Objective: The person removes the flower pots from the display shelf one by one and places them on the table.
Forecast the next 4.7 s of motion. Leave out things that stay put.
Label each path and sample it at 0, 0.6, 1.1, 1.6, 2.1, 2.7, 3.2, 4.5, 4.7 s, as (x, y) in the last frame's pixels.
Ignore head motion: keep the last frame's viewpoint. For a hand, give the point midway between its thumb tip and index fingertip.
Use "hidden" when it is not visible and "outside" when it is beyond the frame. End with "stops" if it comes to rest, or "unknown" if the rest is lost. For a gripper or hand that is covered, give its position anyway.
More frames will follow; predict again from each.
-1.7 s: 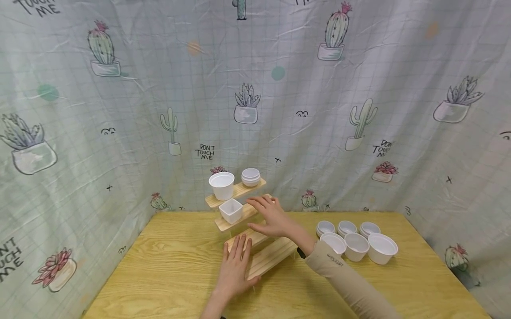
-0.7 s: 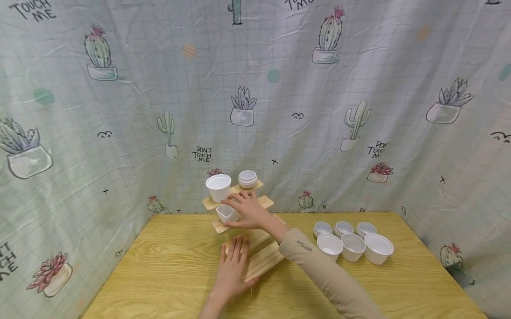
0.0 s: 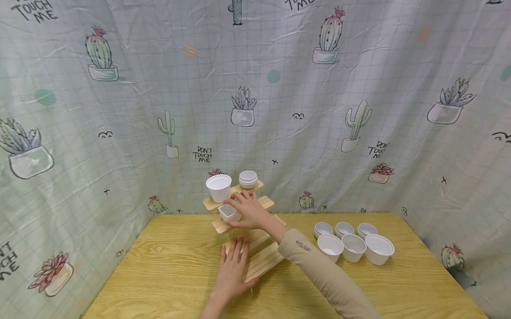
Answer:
small square white pot: (228, 214) (232, 213) (238, 213) (250, 214) (266, 221) (282, 237) (298, 255) (328, 275) (330, 274)
right hand: (223, 213) (226, 213) (231, 213) (244, 215) (259, 221) (275, 238) (290, 255) (322, 275) (324, 274)

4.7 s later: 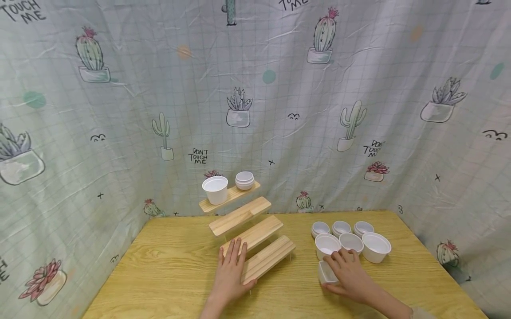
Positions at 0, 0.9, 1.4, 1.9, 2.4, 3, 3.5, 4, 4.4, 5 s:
right hand: (322, 274) (324, 276) (324, 278) (325, 274) (319, 256) (296, 237) (282, 222) (263, 206) (248, 193) (238, 183)

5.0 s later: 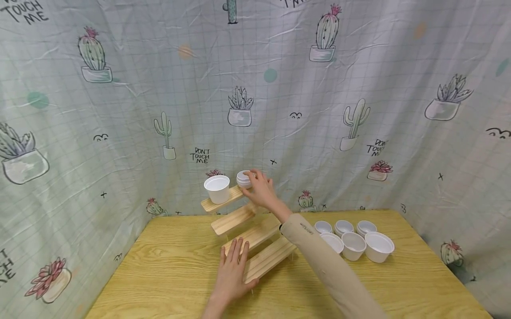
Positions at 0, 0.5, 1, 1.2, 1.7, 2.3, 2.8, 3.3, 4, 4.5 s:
small round ribbed white pot: (245, 179) (244, 179) (244, 180) (244, 180) (245, 182) (249, 186) (256, 192) (263, 202) (275, 226) (293, 238)
right hand: (240, 182) (239, 178) (239, 179) (238, 179) (239, 181) (243, 184) (250, 190) (257, 201) (269, 226) (285, 238)

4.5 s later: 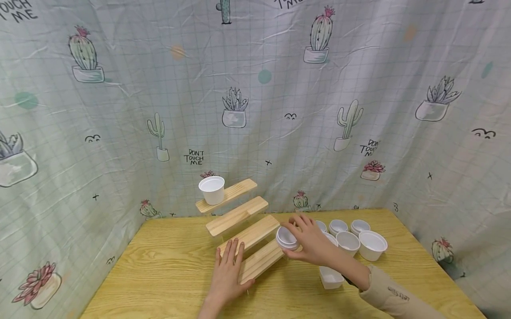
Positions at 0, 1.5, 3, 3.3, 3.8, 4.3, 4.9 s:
small round ribbed white pot: (287, 238) (348, 271) (351, 272) stops
right hand: (280, 238) (343, 271) (347, 273) (348, 271) (341, 265) (320, 245) (287, 225)

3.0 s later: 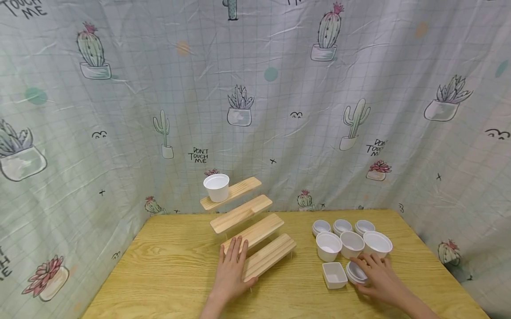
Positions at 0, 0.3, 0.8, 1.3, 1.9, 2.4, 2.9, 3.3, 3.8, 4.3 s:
right hand: (351, 273) (352, 272) (346, 266) (324, 244) (291, 224) (267, 208) (239, 193) (223, 185) (211, 180) (211, 182)

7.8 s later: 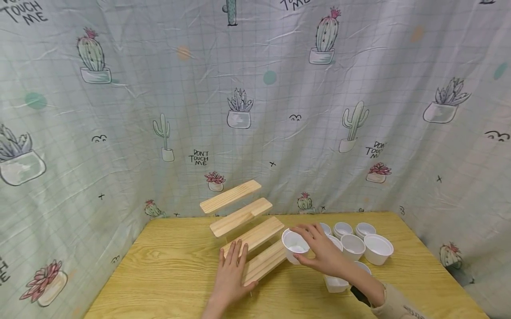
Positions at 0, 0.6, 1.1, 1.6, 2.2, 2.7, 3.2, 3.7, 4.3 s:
round tapered white pot with rim: (296, 245) (337, 253) (352, 255) (369, 257) (383, 261) (388, 263) (387, 267) (385, 268) (385, 271)
right hand: (291, 242) (330, 251) (346, 254) (363, 254) (377, 259) (383, 261) (382, 265) (380, 266) (379, 270)

